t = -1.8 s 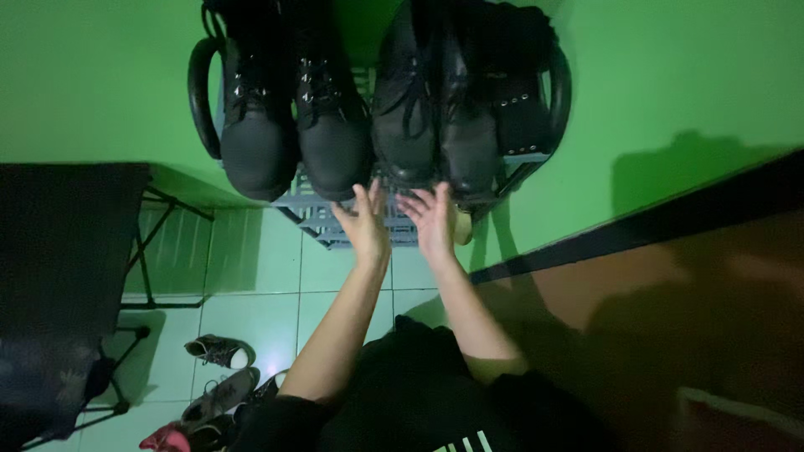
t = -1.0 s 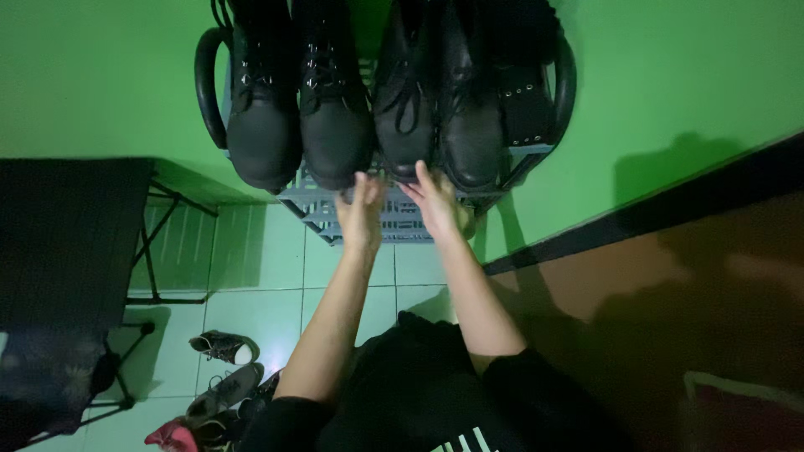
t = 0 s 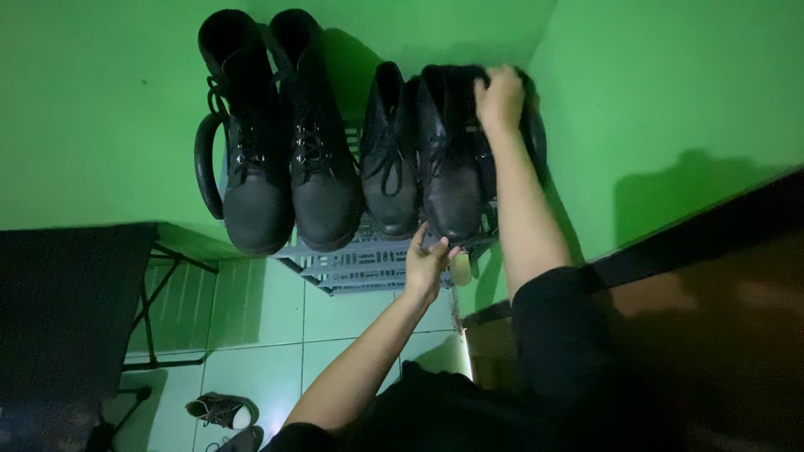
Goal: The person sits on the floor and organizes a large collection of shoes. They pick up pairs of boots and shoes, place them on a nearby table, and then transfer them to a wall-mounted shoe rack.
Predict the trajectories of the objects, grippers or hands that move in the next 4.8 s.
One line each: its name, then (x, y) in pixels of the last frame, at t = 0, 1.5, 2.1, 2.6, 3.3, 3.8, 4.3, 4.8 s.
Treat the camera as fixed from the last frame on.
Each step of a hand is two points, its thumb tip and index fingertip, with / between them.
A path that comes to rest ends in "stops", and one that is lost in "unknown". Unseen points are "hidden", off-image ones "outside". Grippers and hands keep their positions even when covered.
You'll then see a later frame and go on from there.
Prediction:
black leather ankle boot: (389, 151) (389, 151) (392, 145) (393, 149) (385, 146) (383, 147) (389, 150) (376, 167)
black leather ankle boot: (448, 154) (448, 154) (450, 137) (451, 140) (447, 143) (446, 143) (449, 148) (436, 159)
black cloth bundle: (484, 85) (480, 64) (474, 93) stops
left hand: (446, 241)/(427, 224) (431, 259)/(432, 248) (398, 225)/(379, 218) (404, 223)/(374, 206) (398, 217)/(370, 201) (397, 220)/(368, 201) (395, 227)/(373, 213) (273, 261)/(238, 254)
right hand: (478, 80)/(490, 69) (487, 105)/(487, 97) (452, 211)/(486, 201) (441, 220)/(451, 190) (437, 223)/(455, 197) (435, 224)/(455, 200) (437, 225)/(459, 196) (341, 268)/(348, 238)

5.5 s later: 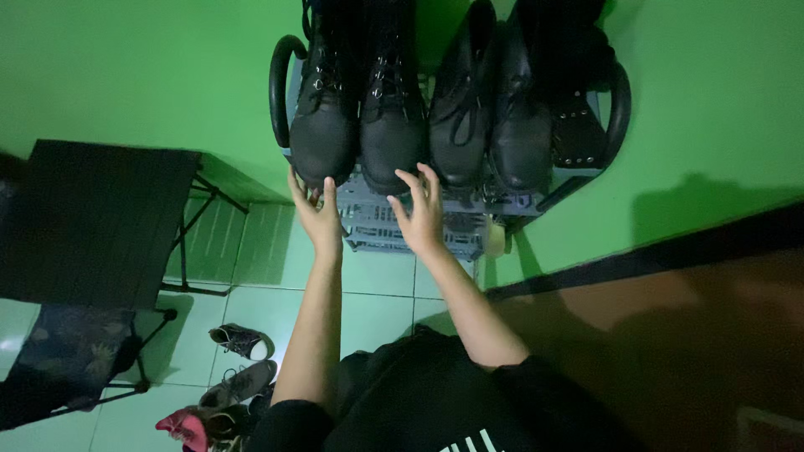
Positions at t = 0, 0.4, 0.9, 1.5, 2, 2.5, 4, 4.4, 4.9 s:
black leather ankle boot: (462, 100) (462, 100) (462, 100) (462, 100) (462, 100) (462, 100) (455, 85) (449, 84) (463, 96)
black leather ankle boot: (521, 100) (521, 100) (521, 100) (521, 100) (521, 100) (514, 88) (516, 89) (511, 85) (521, 97)
left hand: (331, 181)/(291, 169) (380, 203)/(340, 190) (390, 202)/(351, 178) (393, 205)/(352, 179) (398, 207)/(359, 186) (447, 177)/(418, 163) (449, 166)/(418, 145) (449, 165)/(415, 145) (338, 206)/(334, 202)
right hand: (391, 197)/(402, 173) (439, 190)/(453, 186) (448, 172)/(464, 161) (456, 173)/(467, 166) (506, 158)/(513, 154) (502, 161)/(504, 157) (509, 166)/(524, 159) (507, 161)/(517, 153) (421, 190)/(419, 186)

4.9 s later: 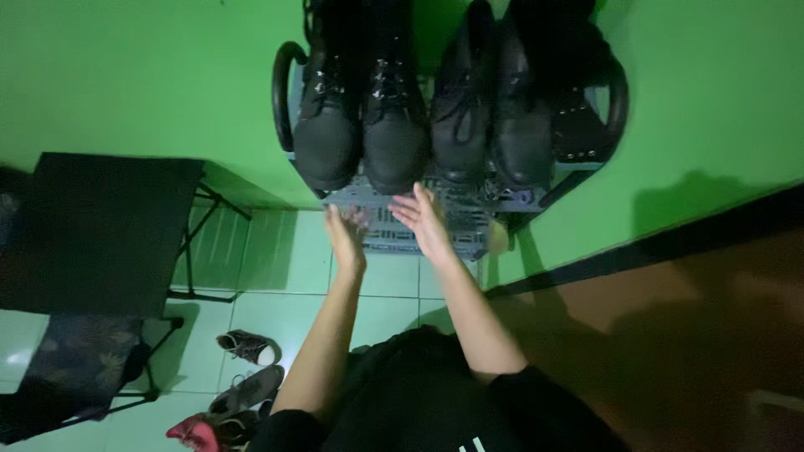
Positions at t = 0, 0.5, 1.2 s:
tall black lace-up boot: (330, 90) (303, 98) (287, 99)
tall black lace-up boot: (393, 92) (369, 101) (358, 100)
left hand: (337, 205)/(334, 202) (324, 165)/(291, 150) (318, 169)/(286, 157)
right hand: (419, 189)/(417, 186) (392, 171)/(394, 166) (385, 170)/(396, 164)

